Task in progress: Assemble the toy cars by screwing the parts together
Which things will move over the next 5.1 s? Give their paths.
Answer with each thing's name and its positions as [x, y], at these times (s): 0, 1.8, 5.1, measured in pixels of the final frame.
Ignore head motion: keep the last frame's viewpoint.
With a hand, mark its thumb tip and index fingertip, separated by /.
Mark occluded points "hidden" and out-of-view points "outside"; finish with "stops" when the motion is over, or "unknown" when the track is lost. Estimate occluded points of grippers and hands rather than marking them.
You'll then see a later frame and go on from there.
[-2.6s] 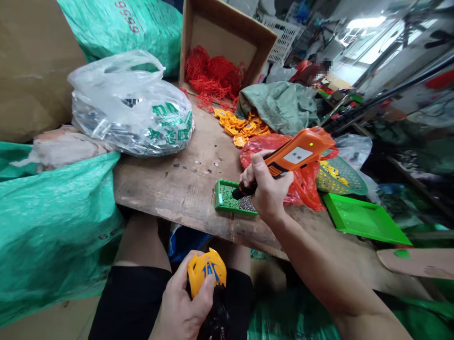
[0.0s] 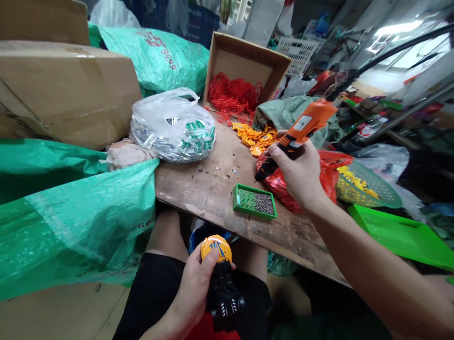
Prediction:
orange and black electric screwdriver: [295, 138] [283, 127] [283, 127]
yellow toy car hood with blue markings: [216, 249] [205, 220] [218, 181]
right hand: [269, 147]/[278, 136] [202, 228]/[204, 215] [216, 110]/[222, 110]

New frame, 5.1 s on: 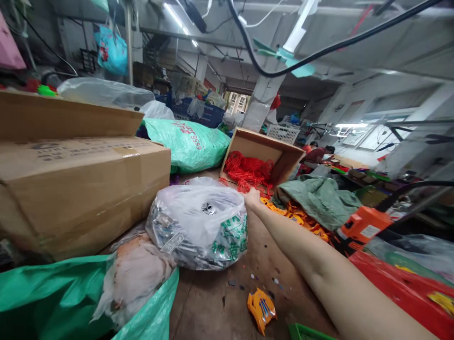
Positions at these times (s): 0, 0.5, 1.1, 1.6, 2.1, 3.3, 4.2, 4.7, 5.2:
yellow toy car hood with blue markings: [262, 308] [262, 308] [262, 308] [262, 308] [262, 308] [262, 308] [262, 308] [262, 308] [258, 299]
right hand: [243, 188]/[247, 187] [252, 234]/[262, 208] unknown

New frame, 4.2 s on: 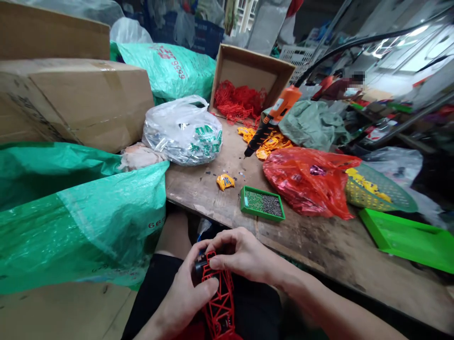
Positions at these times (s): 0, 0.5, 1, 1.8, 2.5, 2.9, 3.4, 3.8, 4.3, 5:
yellow toy car hood with blue markings: [226, 181] [226, 181] [222, 179] [230, 212] [219, 237] [218, 240] [215, 237] [217, 237] [220, 236] [217, 242]
black toy car chassis: [207, 281] [197, 267] [197, 268] [211, 262] [216, 254] [217, 259] [215, 257] [215, 257] [214, 255] [211, 256]
red toy car roll cage: [219, 297] [205, 277] [204, 273] [218, 263] [228, 283] [225, 291] [230, 285] [229, 283] [227, 284] hidden
left hand: [218, 278]/[215, 245] [202, 256]/[203, 241] [199, 259]/[204, 247] [214, 239]/[213, 236] [233, 253]/[223, 234] [237, 261]/[228, 235] [238, 256]/[227, 235] [236, 255]/[226, 238] [234, 255]/[224, 237] [224, 260]/[213, 235]
right hand: [207, 266]/[205, 260] [196, 232]/[196, 229] [216, 179]/[219, 176] [233, 201]/[226, 206] [219, 249]/[220, 224] [220, 252]/[217, 227] [218, 246]/[212, 229] [218, 246]/[215, 226] [218, 246]/[220, 225] [214, 255]/[217, 227]

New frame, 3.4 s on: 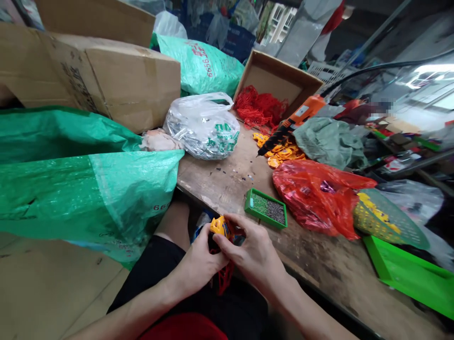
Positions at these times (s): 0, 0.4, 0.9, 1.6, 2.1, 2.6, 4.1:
yellow toy car hood with blue markings: [219, 226] [220, 227] [221, 226] [216, 230] [231, 238] [233, 241] [228, 268]
black toy car chassis: [215, 245] [215, 244] [214, 243] [210, 243] [224, 246] [223, 245] [218, 283]
left hand: [237, 247]/[229, 228] [236, 246]/[228, 230] [234, 245]/[226, 229] [223, 249]/[215, 225] [220, 258]/[214, 223] [215, 253]/[213, 226] [231, 299]/[235, 267]
right hand: [219, 234]/[217, 218] [220, 234]/[219, 216] [220, 234]/[224, 217] [215, 242]/[221, 218] [228, 260]/[236, 229] [229, 260]/[234, 236] [229, 281]/[232, 272]

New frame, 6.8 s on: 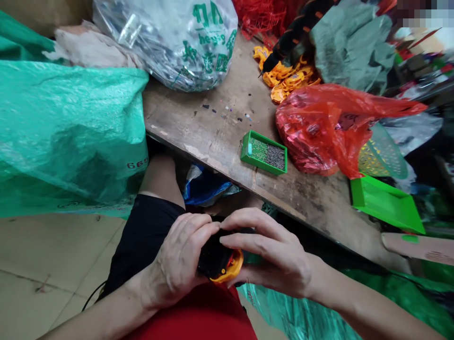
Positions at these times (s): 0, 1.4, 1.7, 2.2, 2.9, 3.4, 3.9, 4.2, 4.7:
yellow toy car hood with blue markings: [231, 268] [232, 230] [234, 230] [228, 229] [231, 224] [201, 206] [194, 204] [196, 213] [199, 218]
black toy car chassis: [214, 257] [217, 232] [219, 234] [212, 235] [216, 232] [201, 240] [196, 238] [198, 245] [202, 249]
red toy car roll cage: hidden hidden hidden hidden hidden [204, 240] [199, 240] [200, 246] [206, 255]
left hand: [224, 266]/[217, 227] [202, 228]/[210, 208] [211, 230]/[210, 211] [214, 233]/[204, 214] [217, 234]/[209, 211] [208, 213]/[201, 205] [201, 211]/[198, 204] [203, 218]/[199, 211] [213, 226]/[206, 216]
right hand: [231, 285]/[221, 242] [222, 251]/[232, 214] [222, 250]/[229, 213] [218, 249]/[226, 216] [225, 242]/[228, 209] [223, 216]/[215, 207] [204, 220]/[205, 209] [203, 228]/[205, 215] [210, 222]/[210, 206]

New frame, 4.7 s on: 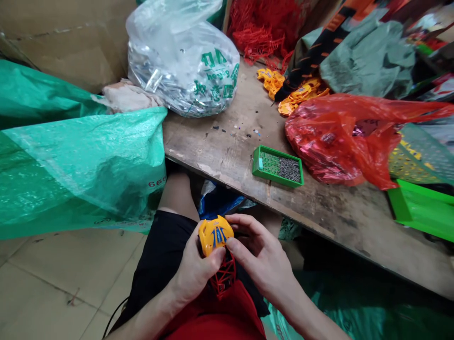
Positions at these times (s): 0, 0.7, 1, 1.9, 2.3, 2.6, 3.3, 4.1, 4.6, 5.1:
yellow toy car hood with blue markings: [216, 234] [236, 276] [258, 316] [237, 256] [225, 212] [217, 197] [214, 192] [211, 182] [206, 182] [210, 178]
black toy car chassis: [220, 266] [216, 280] [235, 293] [224, 252] [216, 224] [210, 212] [209, 205] [209, 200] [209, 204] [210, 209]
red toy car roll cage: [223, 273] hidden hidden hidden hidden [225, 239] [223, 234] [224, 222] [222, 220] [220, 218]
left hand: [229, 243]/[222, 232] [237, 290]/[232, 227] [250, 314]/[244, 243] [237, 266]/[228, 229] [241, 228]/[221, 204] [235, 219]/[217, 195] [233, 213]/[214, 192] [229, 201]/[214, 184] stops
right hand: [226, 238]/[225, 222] [234, 292]/[232, 259] [251, 318]/[242, 264] [237, 271]/[243, 231] [222, 226]/[224, 201] [216, 208]/[212, 201] [215, 203]/[219, 207] [209, 199]/[208, 189] [204, 194]/[211, 195] [208, 195]/[215, 192]

